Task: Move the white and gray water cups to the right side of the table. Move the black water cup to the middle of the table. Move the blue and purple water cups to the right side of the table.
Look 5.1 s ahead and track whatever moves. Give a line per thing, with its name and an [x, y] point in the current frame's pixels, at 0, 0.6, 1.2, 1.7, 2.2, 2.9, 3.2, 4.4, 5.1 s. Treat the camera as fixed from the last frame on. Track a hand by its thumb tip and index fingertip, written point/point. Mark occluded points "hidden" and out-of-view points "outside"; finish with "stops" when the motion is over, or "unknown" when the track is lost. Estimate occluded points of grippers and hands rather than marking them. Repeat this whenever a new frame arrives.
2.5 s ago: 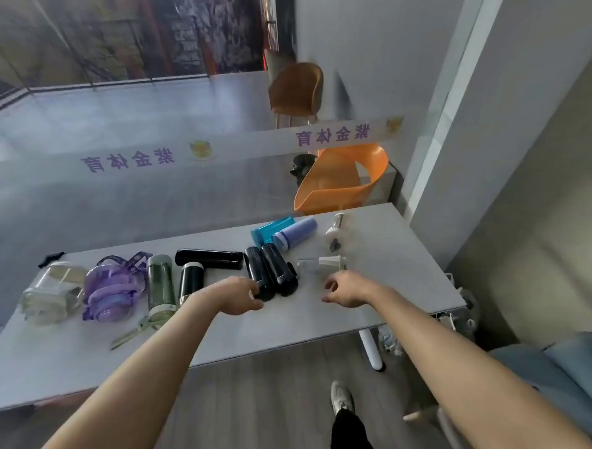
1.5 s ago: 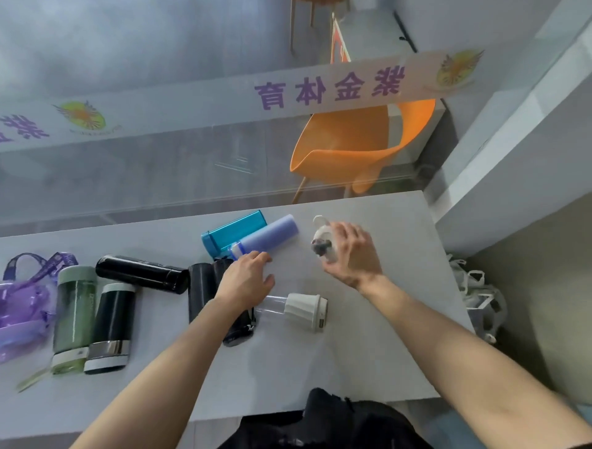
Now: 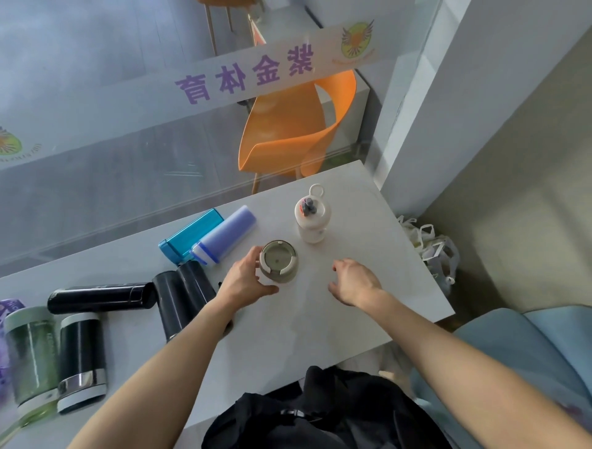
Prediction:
smoky black bottle with strap: [200, 289] [198, 300] [201, 302] [177, 294] [156, 305] stops
smoky black bottle: [172, 304] [180, 312] [175, 304] [163, 304] [123, 318] [121, 316] [122, 321] stops
teal blue bottle: [191, 236] [191, 236] [191, 236] [191, 236] [191, 236] [191, 236] [191, 236] [183, 221] [188, 232]
lavender bottle with blue trim: [225, 235] [225, 235] [225, 235] [225, 235] [225, 235] [232, 228] [236, 227] [214, 220] [210, 217]
left hand: [280, 290]/[270, 252] [179, 309]/[177, 292] [187, 329]/[160, 302] [151, 335]/[139, 307] [121, 324]/[102, 292] [106, 328]/[110, 285] [114, 272]/[110, 256] [174, 231]/[164, 200] [184, 257]/[175, 205]
right hand: [332, 281]/[339, 270] [203, 326]/[234, 304] [215, 330]/[230, 298] [166, 312]/[172, 262] [140, 329]/[150, 272] [209, 259]/[196, 244] [214, 256]/[198, 242] [207, 240]/[217, 205] [196, 240]/[216, 196]

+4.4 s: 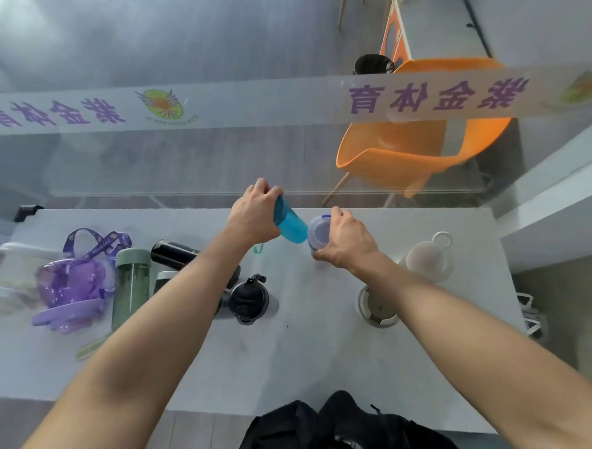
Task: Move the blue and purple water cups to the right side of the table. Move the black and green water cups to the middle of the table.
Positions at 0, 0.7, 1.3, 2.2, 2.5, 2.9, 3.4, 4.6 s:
teal blue bottle: [290, 222] [291, 234] [305, 230] stops
lavender bottle with blue trim: [320, 232] [319, 230] [339, 234] stops
tall black thermos: [180, 256] [180, 256] [180, 256] [185, 262] [175, 252] [164, 239] [164, 241] [157, 241]
dark tumbler with silver band: [165, 281] [165, 281] [165, 281] [169, 311] [169, 307] [162, 305] [143, 303] [110, 316]
translucent green bottle: [130, 287] [130, 287] [130, 287] [130, 287] [130, 287] [130, 287] [130, 287] [110, 308]
left hand: [279, 230]/[279, 195] [282, 261]/[288, 205] [153, 283]/[147, 262] [172, 324]/[154, 313] [187, 335]/[155, 313] [162, 336]/[145, 297] [160, 311]/[147, 273] [52, 331]/[58, 310]
right hand: [311, 253]/[329, 219] [303, 253]/[334, 212] [190, 248]/[199, 235] [218, 288]/[226, 271] [197, 261]/[210, 238] [159, 244]/[161, 208] [160, 247]/[152, 208] [63, 317]/[79, 304]

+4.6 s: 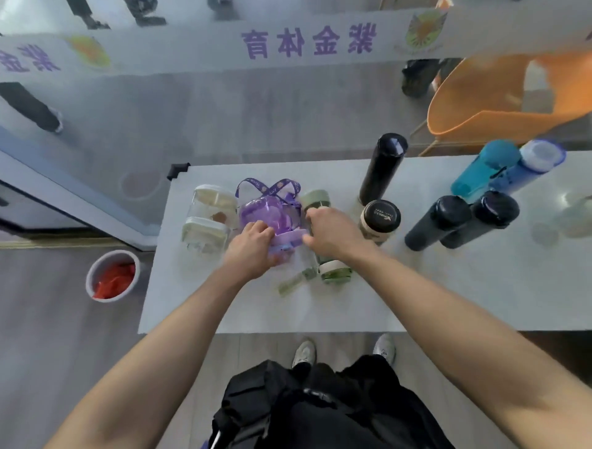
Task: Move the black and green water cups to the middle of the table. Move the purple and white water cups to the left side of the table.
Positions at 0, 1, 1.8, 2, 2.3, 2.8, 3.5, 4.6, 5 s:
translucent green bottle: [324, 236] [323, 219] [320, 204] [327, 200] stops
round purple bottle with strap: [271, 222] [260, 225] [269, 225] [266, 227] [264, 234] [269, 230] [267, 228] [267, 229] [268, 233]
large clear jug with cream lid: [209, 218] [209, 218] [209, 218] [209, 218] [209, 218] [211, 215] [196, 224] [204, 218] [191, 210]
left hand: [288, 253]/[269, 242] [260, 209]/[231, 203] [255, 204]/[229, 209] [242, 208]/[228, 216] [199, 242]/[183, 241] [224, 239]/[183, 214] [195, 220]/[169, 203] [185, 215]/[176, 200] [237, 255]/[230, 239]
right hand: [306, 236]/[312, 227] [316, 249]/[340, 225] [306, 196]/[330, 171] [281, 178]/[297, 155] [238, 232]/[237, 195] [249, 238]/[247, 210] [257, 236]/[249, 210] [251, 242]/[247, 209] [284, 251]/[286, 231]

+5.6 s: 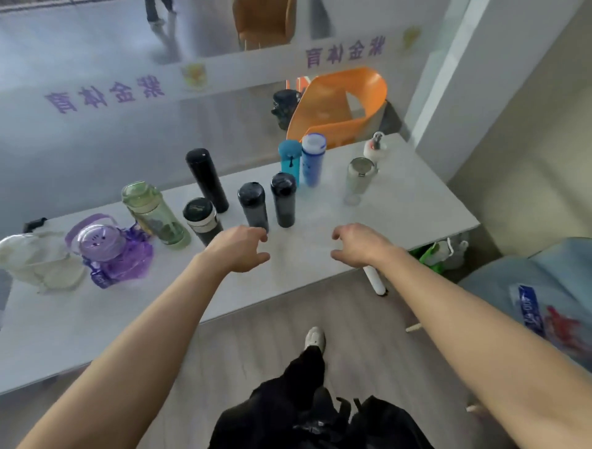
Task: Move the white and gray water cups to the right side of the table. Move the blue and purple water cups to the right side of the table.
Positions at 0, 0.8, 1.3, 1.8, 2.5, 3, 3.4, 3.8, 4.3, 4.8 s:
white bottle with ring loop: [375, 149] [375, 149] [373, 150] [391, 134] [395, 128] [400, 127] stops
clear bottle with gray lid: [358, 180] [358, 180] [359, 175] [365, 140] [376, 125] stops
teal blue bottle: [290, 158] [290, 158] [290, 158] [290, 158] [290, 158] [290, 158] [290, 158] [289, 161] [295, 172] [325, 186]
left hand: [271, 254]/[265, 238] [372, 182]/[362, 150] [368, 181]/[355, 158] [374, 148]/[359, 130] [386, 134]/[371, 116] [372, 132]/[356, 108] [304, 141]/[297, 125] [292, 167]/[279, 141] [299, 181]/[289, 157] [323, 181]/[315, 177]
right hand: [332, 252]/[335, 236] [395, 166]/[398, 149] [371, 166]/[375, 138] [388, 146]/[390, 124] [394, 141]/[395, 117] [408, 152]/[415, 146] [339, 152]/[336, 142] [306, 163]/[302, 139] [312, 159]/[317, 128] [331, 191]/[323, 170]

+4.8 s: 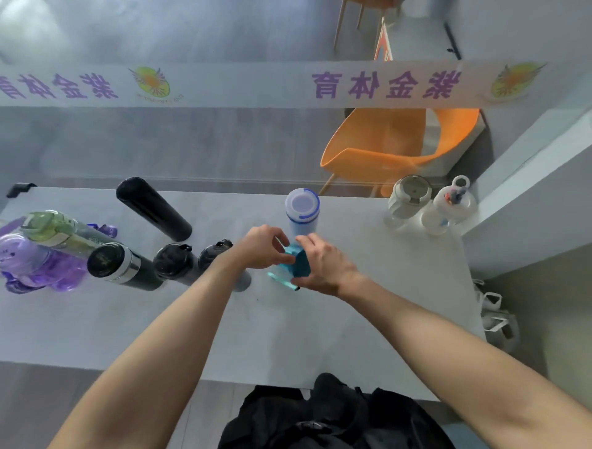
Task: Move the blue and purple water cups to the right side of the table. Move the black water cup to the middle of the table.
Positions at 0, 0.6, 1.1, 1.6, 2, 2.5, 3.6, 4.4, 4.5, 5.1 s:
smoky black bottle with strap: [223, 263] [223, 263] [223, 263] [223, 263] [223, 263] [223, 263] [223, 263] [215, 268] [218, 267] [250, 211]
smoky black bottle: [178, 264] [178, 264] [178, 264] [178, 264] [178, 264] [178, 264] [178, 264] [183, 267] [187, 267] [224, 206]
teal blue bottle: [295, 263] [357, 222] [348, 199] [349, 197] [350, 198] [345, 199] [350, 196] stops
lavender bottle with blue trim: [302, 212] [306, 211] [313, 195] [310, 195] [309, 193] [305, 196] [308, 193] stops
left hand: [290, 260]/[286, 248] [319, 231]/[307, 181] [317, 206]/[314, 171] [312, 209]/[312, 170] [315, 204]/[308, 170] [303, 206]/[306, 170] [311, 208]/[308, 161] [168, 272]/[178, 233] [170, 289]/[185, 243] [220, 210]/[217, 191]
right hand: [292, 281]/[301, 242] [350, 233]/[364, 206] [341, 202]/[352, 180] [348, 182]/[359, 172] [370, 191]/[356, 157] [351, 207]/[348, 178] [362, 204]/[359, 170] [210, 296]/[208, 246] [221, 284]/[218, 248] [247, 222]/[254, 191]

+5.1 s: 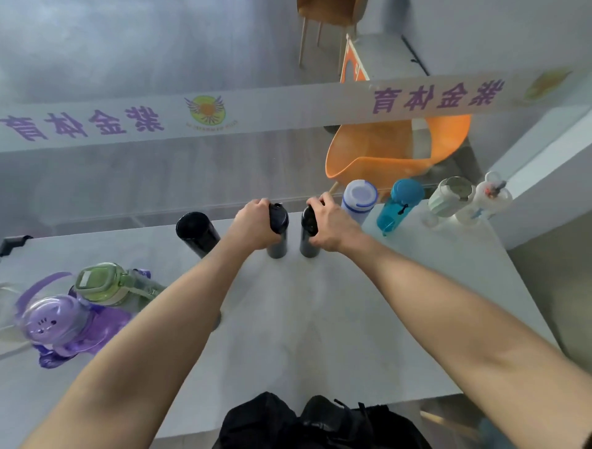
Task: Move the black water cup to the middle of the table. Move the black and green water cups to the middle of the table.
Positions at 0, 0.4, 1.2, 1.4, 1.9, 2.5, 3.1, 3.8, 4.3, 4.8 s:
smoky black bottle with strap: [310, 231] [306, 218] [307, 215] stops
smoky black bottle: [278, 230] [274, 219] [269, 217] [267, 217] [266, 216] [258, 211] stops
tall black thermos: [199, 233] [199, 233] [199, 233] [199, 233] [199, 233] [208, 243] [215, 238] [177, 226] stops
dark tumbler with silver band: [215, 318] [215, 318] [215, 318] [215, 318] [215, 318] [215, 318] [180, 314] [198, 245] [202, 224] [198, 222]
left hand: [278, 235]/[268, 215] [272, 226]/[264, 208] [271, 223]/[260, 204] [270, 223]/[259, 202] [269, 226]/[257, 179] [200, 225]/[184, 200] [204, 251]/[203, 217] [163, 229]/[161, 201] [157, 229]/[162, 198] [156, 229]/[163, 197]
right hand: [312, 242]/[311, 210] [305, 226]/[308, 198] [310, 221]/[303, 186] [310, 219]/[305, 192] [297, 223]/[307, 178] [239, 243]/[242, 231] [194, 330]/[204, 276] [198, 260]/[218, 234] [202, 240]/[222, 211] [195, 237]/[217, 196]

